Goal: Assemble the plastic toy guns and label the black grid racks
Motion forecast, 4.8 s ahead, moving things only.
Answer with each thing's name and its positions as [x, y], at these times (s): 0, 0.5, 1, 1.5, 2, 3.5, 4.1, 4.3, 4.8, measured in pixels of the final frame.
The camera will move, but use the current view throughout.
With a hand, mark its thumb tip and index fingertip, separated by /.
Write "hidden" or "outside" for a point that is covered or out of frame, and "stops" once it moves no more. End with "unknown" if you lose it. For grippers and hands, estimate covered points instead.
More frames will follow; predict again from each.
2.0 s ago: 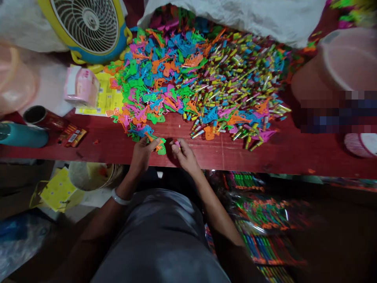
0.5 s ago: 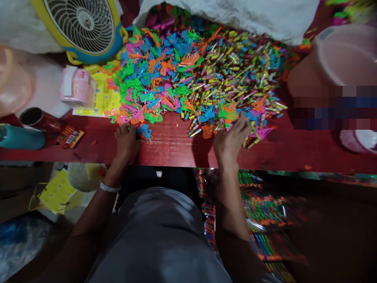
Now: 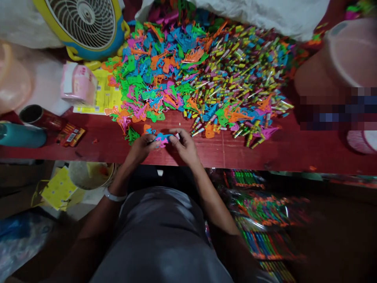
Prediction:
pink and blue toy gun: [160, 141] [160, 137] [162, 139] [166, 142] [233, 122] hidden hidden hidden hidden
orange and blue toy gun: [148, 130] [148, 130] [148, 130] [148, 130] [156, 138] [169, 141] [167, 144] [166, 145] [164, 150]
blue-tipped toy barrel: hidden hidden hidden hidden hidden [181, 139] [179, 141] [177, 140] [173, 148]
left hand: [163, 142]/[156, 145] [166, 137]/[163, 139] [167, 139]/[165, 141] [169, 140]/[168, 142] [157, 142]/[153, 134] [171, 140]/[168, 139] [170, 137]/[166, 140] [171, 137]/[166, 141] [167, 141]/[163, 145]
right hand: [170, 136]/[171, 135] [164, 147]/[166, 147] [170, 143]/[167, 144] [175, 143]/[171, 144] [190, 128]/[194, 123] [174, 139]/[178, 145] [175, 142]/[173, 143] [173, 142]/[170, 140] [170, 152]/[167, 151]

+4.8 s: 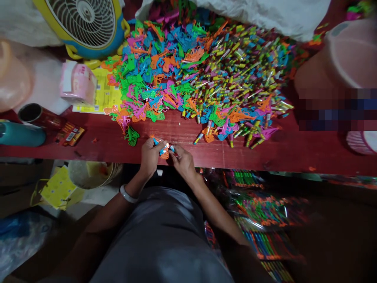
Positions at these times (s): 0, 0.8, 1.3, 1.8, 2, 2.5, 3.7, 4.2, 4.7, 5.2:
green toy gun: [132, 136] [148, 142] [159, 144] [160, 144] [162, 144] [161, 144] hidden hidden hidden hidden
pink and orange toy gun: hidden [136, 130] [136, 130] [136, 130] [136, 130] [136, 130] [155, 139] stops
left hand: [166, 141]/[162, 144] [147, 144]/[140, 140] [166, 147]/[164, 147] [166, 143]/[167, 145] [167, 144]/[168, 144] [166, 144]/[166, 145] [156, 140]/[151, 134] stops
right hand: [169, 151]/[166, 150] [174, 141]/[173, 136] [162, 148]/[166, 144] [167, 146]/[164, 142] [168, 146]/[164, 142] [168, 148]/[164, 145] [177, 124]/[176, 113] [226, 121]/[231, 105] [256, 115]/[263, 103] [207, 108]/[217, 98]

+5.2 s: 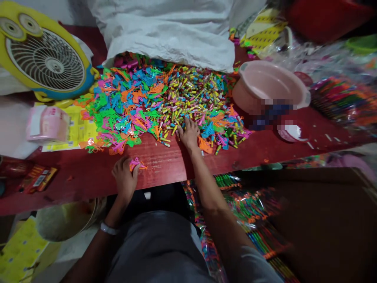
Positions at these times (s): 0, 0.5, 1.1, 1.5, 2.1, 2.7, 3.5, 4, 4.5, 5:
pink and orange toy gun: [137, 164] [137, 164] [139, 164] [140, 164] [138, 164] [140, 166] [140, 168] [136, 168] [128, 169] [137, 175]
left hand: [138, 164]/[132, 159] [144, 168]/[141, 157] [146, 169]/[143, 160] [146, 169]/[143, 160] [146, 170]/[144, 160] [145, 169]/[143, 159] [144, 170]/[140, 159] [134, 170]/[135, 158] [132, 168]/[128, 170] [143, 170]/[143, 170]
right hand: [178, 128]/[184, 119] [151, 156]/[154, 142] [174, 158]/[170, 155] [165, 154]/[165, 151] [157, 153]/[158, 149] [149, 164]/[150, 158] [149, 162]/[149, 159] [158, 165]/[152, 160] [153, 166]/[155, 164] [147, 174]/[149, 169]

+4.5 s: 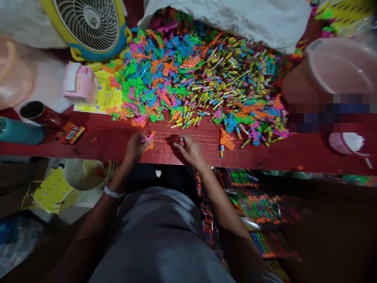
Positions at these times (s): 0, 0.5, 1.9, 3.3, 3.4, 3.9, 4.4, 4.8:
pink and orange toy gun: [149, 141] [158, 147] [217, 122] [217, 122] [217, 122] [217, 122] hidden hidden
orange and pink toy gun: hidden hidden [148, 130] [158, 145] [158, 145] [163, 143] [218, 123] hidden
left hand: [151, 141]/[147, 142] [164, 144]/[163, 145] [150, 130]/[146, 131] [163, 141]/[157, 144] [164, 141]/[157, 144] [167, 139]/[162, 140] [148, 118]/[140, 120] [164, 139]/[162, 141]
right hand: [173, 143]/[174, 142] [167, 148]/[169, 146] [180, 144]/[183, 142] [169, 149]/[169, 145] [169, 150]/[169, 146] [171, 150]/[173, 149] [207, 135]/[207, 133] [167, 145]/[163, 144]

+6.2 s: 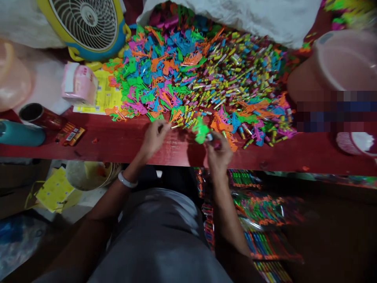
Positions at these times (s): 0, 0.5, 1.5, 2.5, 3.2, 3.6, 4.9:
blue and orange toy gun: hidden [158, 127] [160, 145] hidden hidden hidden hidden
green and orange toy gun: hidden hidden [153, 125] [164, 137] [161, 147] [163, 148] hidden
left hand: [168, 126]/[165, 127] [155, 134]/[152, 135] [166, 144]/[164, 147] [168, 139]/[164, 139] [167, 142]/[164, 146] [168, 143]/[164, 148] [146, 130]/[149, 122]
right hand: [204, 141]/[208, 134] [177, 141]/[178, 135] [168, 149]/[169, 152] [166, 140]/[167, 140] [169, 148]/[170, 143] [169, 149]/[169, 154] [193, 140]/[188, 130]

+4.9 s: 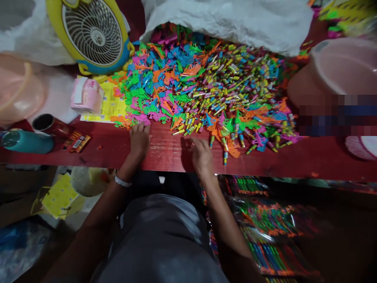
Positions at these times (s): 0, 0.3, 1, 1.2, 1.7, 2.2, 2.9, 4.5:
pink toy gun: [140, 119] [140, 119] [152, 140] [162, 149] [164, 152] [164, 152] [163, 152] [208, 130]
yellow-tipped toy barrel: hidden hidden [177, 144] [172, 151] [176, 154] [175, 153] [173, 156] hidden
left hand: [149, 136]/[151, 128] [139, 125]/[138, 120] [152, 134]/[148, 137] [166, 146]/[162, 150] [170, 148]/[162, 151] [167, 147]/[162, 148] [165, 149]/[160, 149] [158, 144]/[155, 145]
right hand: [195, 146]/[189, 136] [174, 138]/[174, 135] [176, 146]/[175, 146] [169, 152]/[166, 149] [171, 155]/[168, 150] [171, 153]/[168, 150] [169, 157]/[166, 154] [172, 143]/[172, 144]

